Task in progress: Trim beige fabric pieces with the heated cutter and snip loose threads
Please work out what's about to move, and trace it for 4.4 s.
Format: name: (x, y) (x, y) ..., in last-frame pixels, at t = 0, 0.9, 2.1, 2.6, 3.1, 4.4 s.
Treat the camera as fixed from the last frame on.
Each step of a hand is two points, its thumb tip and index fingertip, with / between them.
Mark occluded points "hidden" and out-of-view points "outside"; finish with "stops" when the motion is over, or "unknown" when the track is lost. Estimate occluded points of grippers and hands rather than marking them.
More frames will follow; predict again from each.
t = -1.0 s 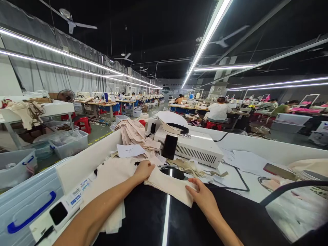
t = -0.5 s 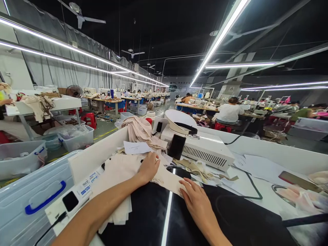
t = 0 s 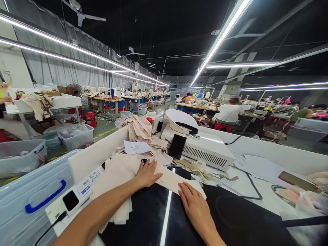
beige fabric piece: (173, 181) (174, 182) (176, 183) (174, 183) (167, 181) (165, 174)
left hand: (162, 174)/(157, 162) (159, 168)/(156, 166) (163, 168)/(161, 167) (164, 170)/(165, 172) (162, 164)/(161, 171) (157, 164)/(158, 162)
right hand: (179, 190)/(177, 183) (182, 192)/(180, 185) (183, 193)/(181, 187) (177, 169)/(174, 167) unknown

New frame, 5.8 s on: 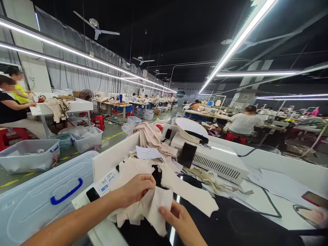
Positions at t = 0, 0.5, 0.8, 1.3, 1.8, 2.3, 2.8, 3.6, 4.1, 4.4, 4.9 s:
thin off-white fabric piece: (155, 205) (157, 243) outside (164, 229) outside outside outside outside outside stops
left hand: (154, 187)/(151, 187) (170, 220)/(161, 224) (168, 224)/(159, 227) (174, 209)/(170, 216) outside outside outside outside outside outside outside

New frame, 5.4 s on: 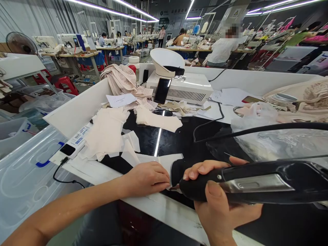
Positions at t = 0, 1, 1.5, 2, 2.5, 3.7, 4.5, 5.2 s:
thin off-white fabric piece: (166, 165) (164, 165) (164, 164) (164, 164) (163, 163) (163, 163) (162, 164) (165, 178)
black heated cutter: (256, 183) (254, 183) (253, 182) (255, 177) (253, 176) (245, 174) (250, 177) (284, 164)
left hand: (170, 184)/(169, 186) (164, 183)/(167, 186) (164, 184)/(167, 186) (164, 185)/(167, 187) (164, 184)/(167, 187) (163, 184)/(167, 186) (163, 184)/(165, 187) (165, 188)/(170, 187)
right hand: (205, 172)/(230, 158) (204, 174)/(231, 161) (201, 170)/(229, 158) (205, 167)/(233, 155) (204, 167)/(230, 155) (200, 163)/(224, 155) (203, 166)/(228, 156) (221, 152)/(253, 150)

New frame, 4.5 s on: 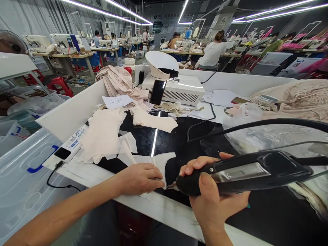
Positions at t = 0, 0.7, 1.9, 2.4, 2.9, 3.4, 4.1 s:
thin off-white fabric piece: (159, 164) (162, 178) (161, 178) (161, 178) (160, 178) (161, 179) (161, 181)
black heated cutter: (241, 174) (268, 160) (257, 161) (252, 159) (249, 160) (255, 167) (255, 164)
left hand: (160, 184)/(163, 186) (163, 188)/(167, 187) (170, 180)/(171, 180) (168, 180)/(170, 180) (168, 181)/(170, 180) (169, 180)/(171, 180) (166, 183)/(167, 183)
right hand: (198, 165)/(220, 155) (214, 150)/(242, 148) (209, 152)/(237, 145) (208, 152)/(234, 145) (207, 151)/(231, 145) (210, 158)/(231, 151) (207, 156)/(232, 150)

